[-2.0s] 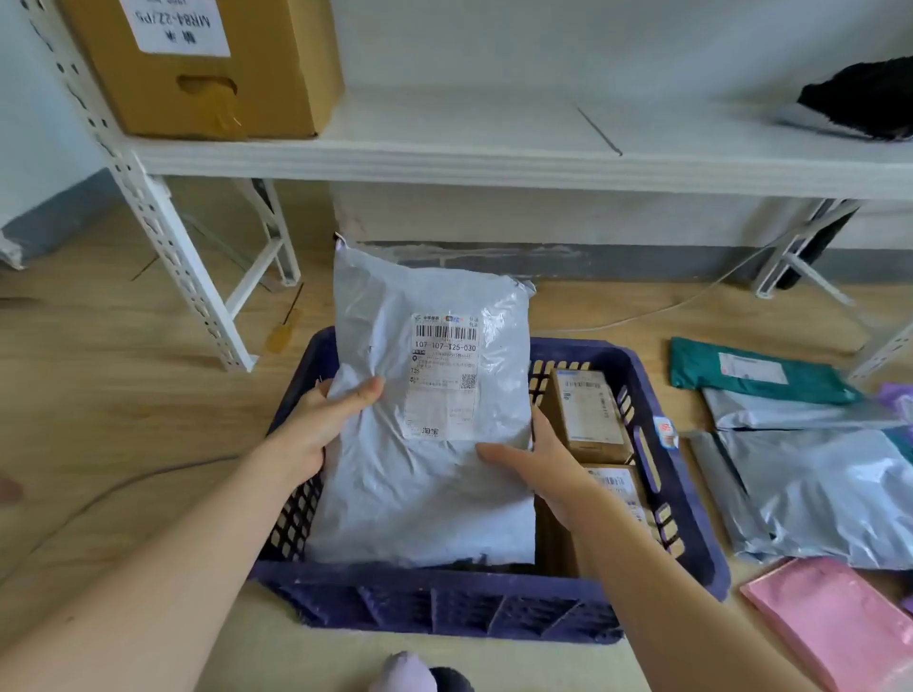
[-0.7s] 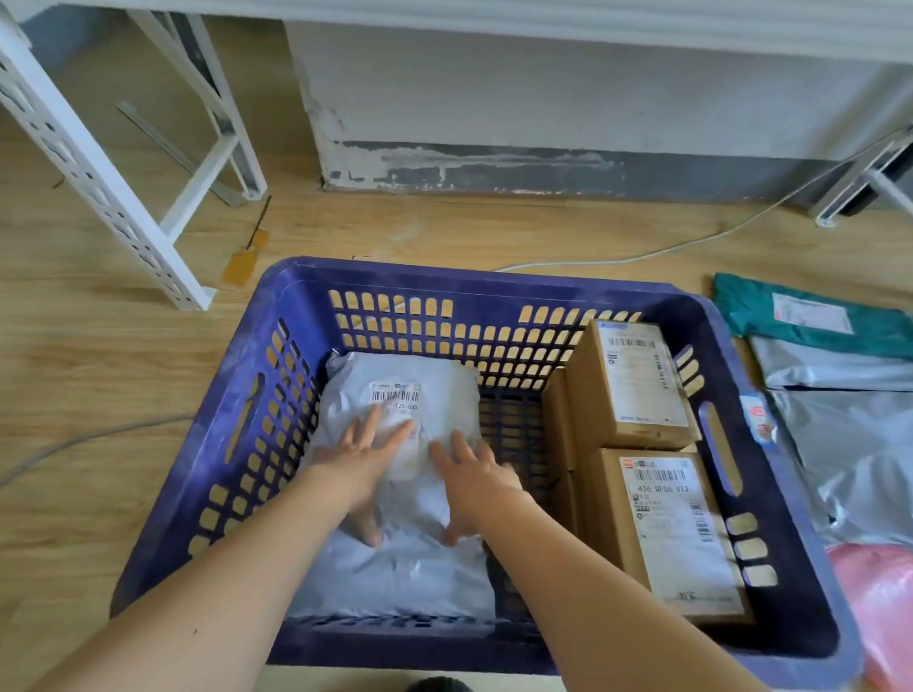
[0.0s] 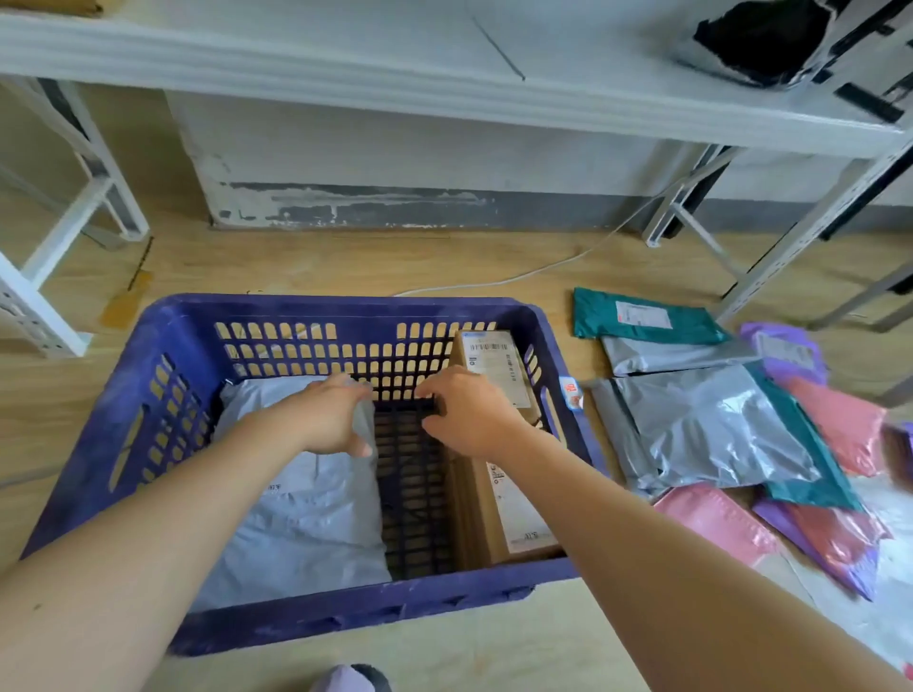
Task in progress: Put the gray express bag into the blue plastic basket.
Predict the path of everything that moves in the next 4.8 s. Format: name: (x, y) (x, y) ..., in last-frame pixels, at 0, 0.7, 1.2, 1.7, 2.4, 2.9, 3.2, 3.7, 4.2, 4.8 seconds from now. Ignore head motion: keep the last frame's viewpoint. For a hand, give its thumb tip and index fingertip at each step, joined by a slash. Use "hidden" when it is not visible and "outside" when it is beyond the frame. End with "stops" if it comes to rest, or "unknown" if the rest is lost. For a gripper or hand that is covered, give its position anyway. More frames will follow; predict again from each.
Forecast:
gray express bag: (699, 428) (699, 428) (699, 428) (699, 428) (702, 428) (699, 426) (716, 417) (728, 442) (743, 387) (636, 268)
left hand: (372, 447)/(369, 379) (636, 414)/(634, 324) (900, 479)/outside (780, 489)/(802, 428) (681, 465)/(672, 422) (681, 467)/(667, 424) (701, 462)/(693, 400) (753, 449)/(738, 377) (771, 419)/(714, 312) (736, 407)/(666, 345)
right hand: (427, 413)/(413, 382) (744, 430)/(700, 397) outside (889, 504)/(864, 473) (718, 511)/(696, 514) (704, 499)/(691, 459) (761, 472)/(752, 435) (864, 406)/(861, 363) outside outside

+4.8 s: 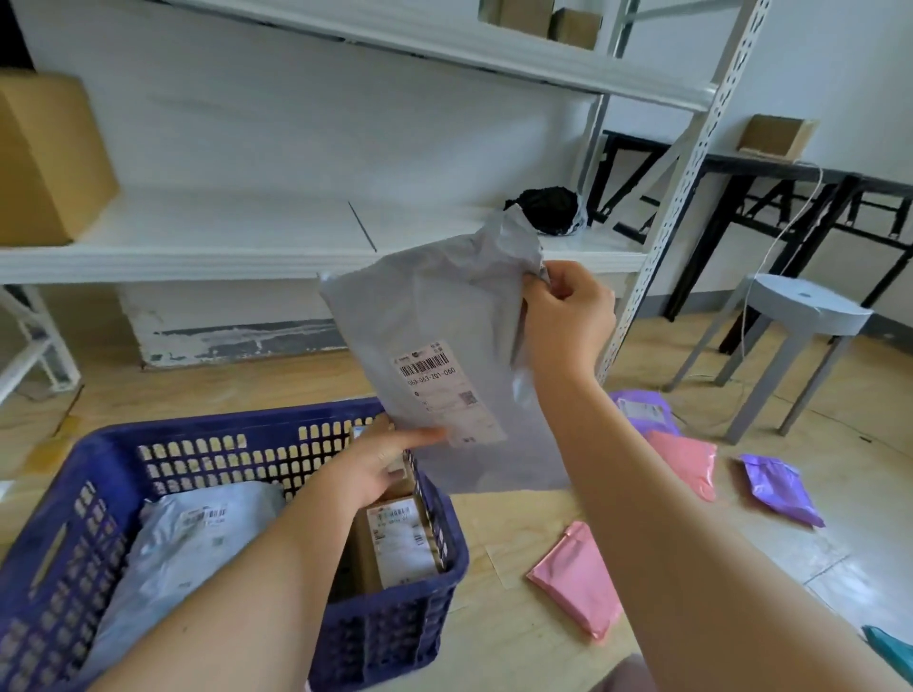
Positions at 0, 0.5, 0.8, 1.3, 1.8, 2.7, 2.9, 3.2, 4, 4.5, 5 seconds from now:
gray express bag: (449, 364) (360, 360) (307, 403) (215, 493) (202, 559) (214, 604) (215, 614) (217, 620) (216, 620) (205, 520) (205, 520)
left hand: (454, 435)/(434, 408) (324, 418)/(313, 380) (231, 436)/(230, 419) (96, 471)/(99, 485) (89, 533)/(63, 541) (167, 617)/(186, 505) (169, 620)/(188, 507) (175, 623)/(191, 512) (176, 623)/(191, 514) (218, 508)/(221, 476) (329, 426)/(334, 399)
right hand: (540, 282)/(526, 277) (440, 291)/(437, 291) (373, 330)/(370, 328) (268, 439)/(297, 420) (240, 521)/(262, 491) (201, 606)/(214, 502) (205, 608)/(216, 506) (207, 613)/(217, 510) (207, 602)/(215, 512) (258, 474)/(253, 459) (372, 415)/(363, 405)

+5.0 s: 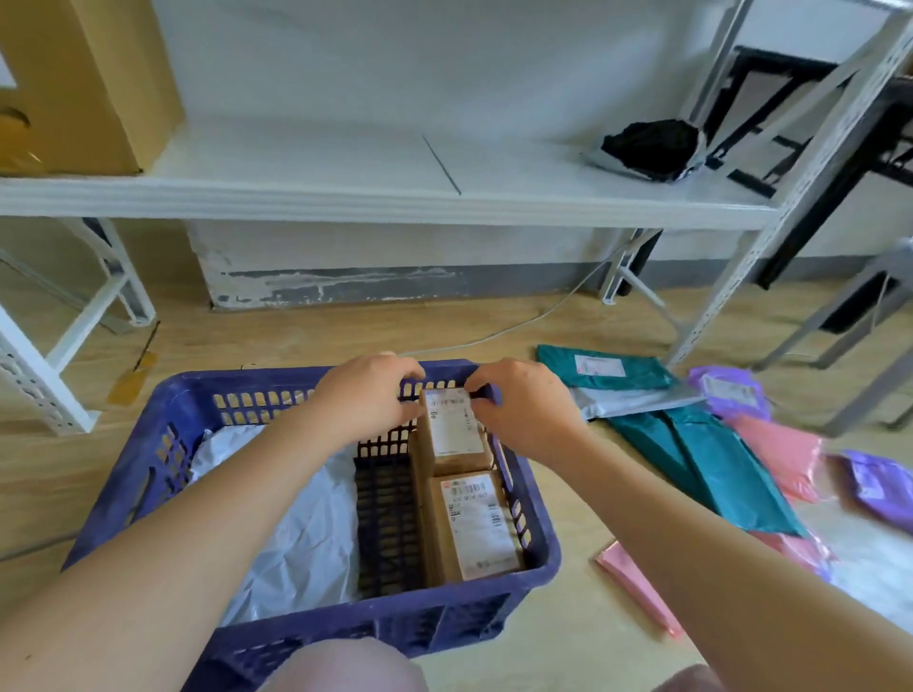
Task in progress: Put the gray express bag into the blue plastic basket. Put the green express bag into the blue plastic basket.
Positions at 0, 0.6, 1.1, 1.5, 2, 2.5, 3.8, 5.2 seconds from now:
green express bag: (728, 471) (728, 471) (728, 471) (728, 471) (728, 471) (728, 471) (732, 442) (436, 372)
left hand: (424, 399)/(426, 367) (665, 412)/(672, 376) (742, 453)/(761, 417) (721, 467)/(739, 439) (697, 475)/(713, 452) (674, 482)/(685, 461) (701, 471)/(700, 432) (415, 359)/(410, 358)
right hand: (474, 392)/(461, 378) (735, 436)/(708, 418) (833, 485)/(808, 470) (820, 508)/(796, 494) (750, 501)/(730, 493) (714, 525)/(709, 524) (833, 470)/(813, 435) (524, 336)/(508, 302)

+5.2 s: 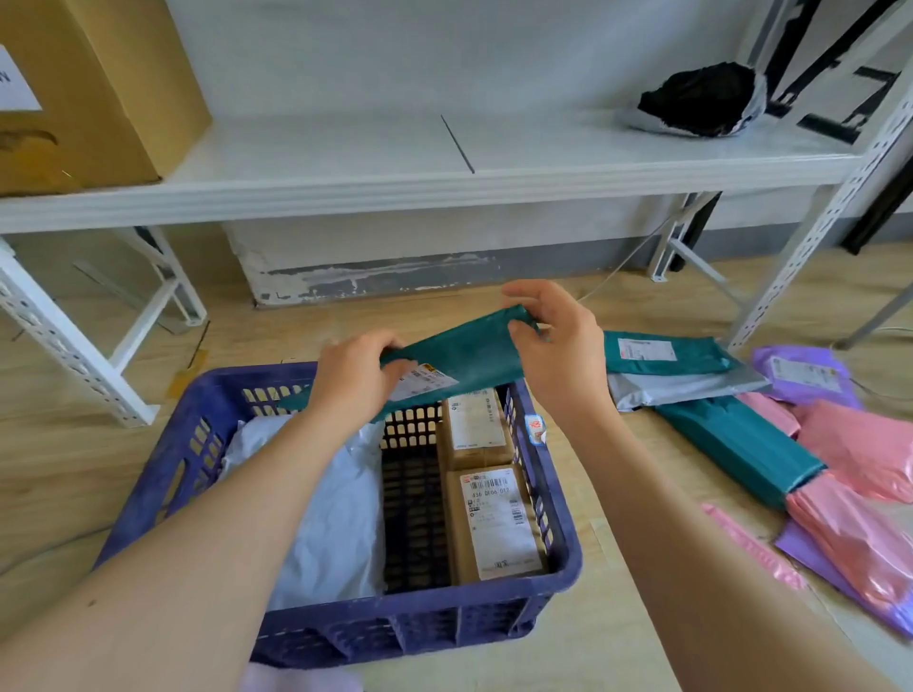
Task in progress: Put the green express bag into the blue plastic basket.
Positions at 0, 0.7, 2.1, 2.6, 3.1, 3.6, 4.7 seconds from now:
green express bag: (445, 364) (396, 364) (399, 506) (396, 513) (395, 512) (395, 508) (401, 516)
left hand: (412, 352)/(408, 351) (358, 332)/(361, 336) (378, 466)/(366, 485) (364, 490)/(358, 480) (343, 481)/(353, 476) (328, 487)/(329, 486) (379, 484)/(384, 447)
right hand: (521, 323)/(500, 286) (463, 396)/(477, 367) (400, 491)/(395, 472) (388, 523)/(394, 486) (354, 535)/(386, 458) (345, 520)/(390, 445) (388, 467)/(416, 428)

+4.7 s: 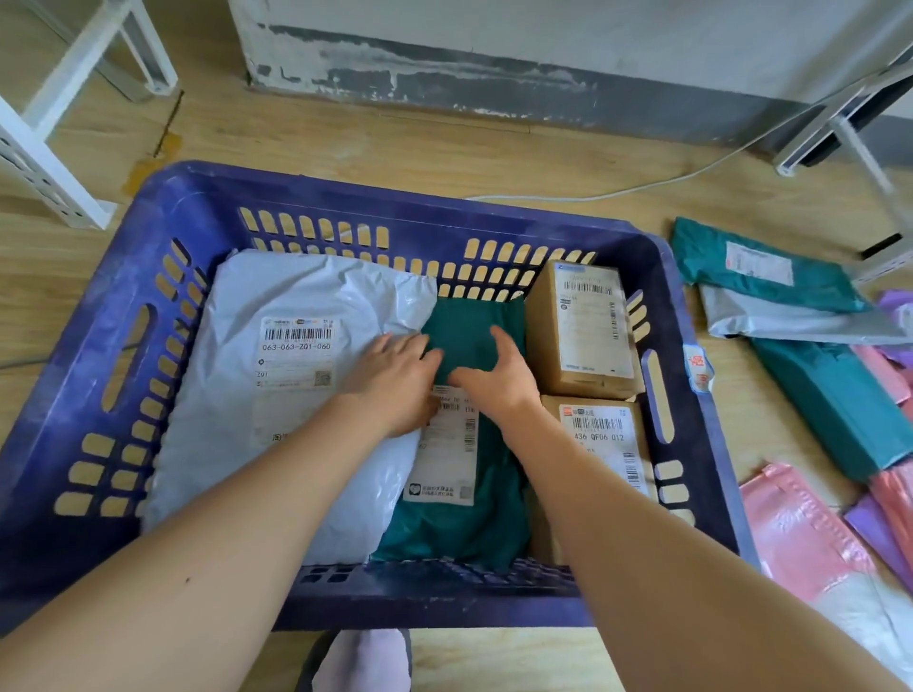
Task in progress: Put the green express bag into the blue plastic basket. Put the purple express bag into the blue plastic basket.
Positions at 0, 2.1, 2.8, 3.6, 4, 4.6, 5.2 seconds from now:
green express bag: (464, 435) (456, 444) (483, 464) stops
left hand: (436, 387)/(444, 336) (415, 417)/(428, 366) (645, 337)/(630, 296) outside outside outside outside
right hand: (455, 369)/(493, 319) (443, 417)/(437, 386) (779, 339)/(735, 317) outside outside outside outside

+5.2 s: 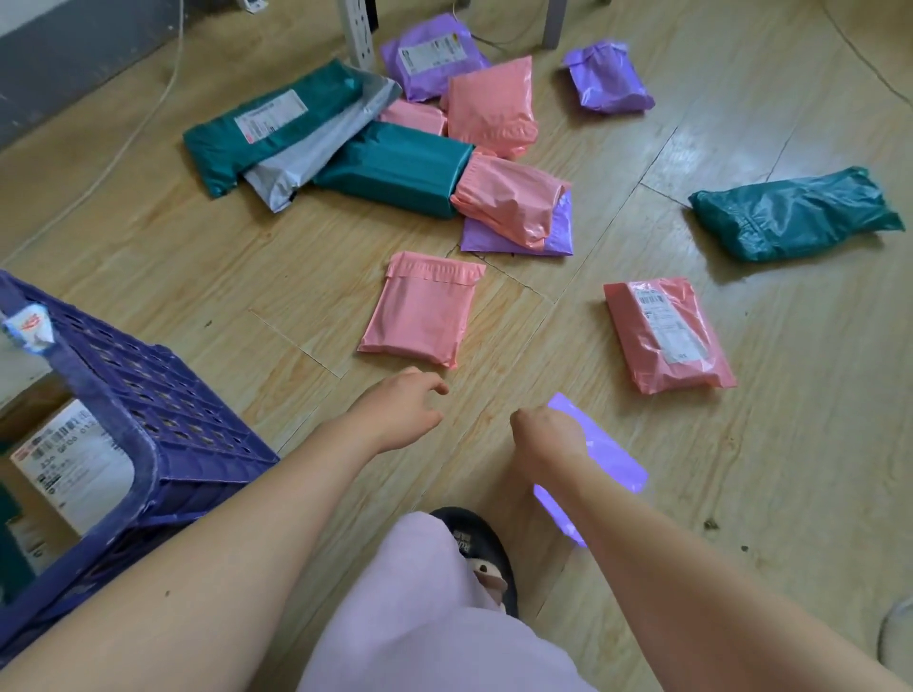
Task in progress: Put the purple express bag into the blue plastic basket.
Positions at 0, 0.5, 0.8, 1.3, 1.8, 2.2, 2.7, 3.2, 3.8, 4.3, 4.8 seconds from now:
purple express bag: (592, 464) (413, 372) (229, 384) outside outside outside outside outside outside outside outside
left hand: (442, 405)/(450, 382) (401, 382)/(396, 305) (251, 331)/(226, 374) outside outside outside outside outside outside outside outside/(5, 222)
right hand: (535, 439)/(533, 445) (445, 305)/(421, 283) (277, 237)/(227, 213) outside outside outside outside outside outside outside (216, 214)/(179, 224)

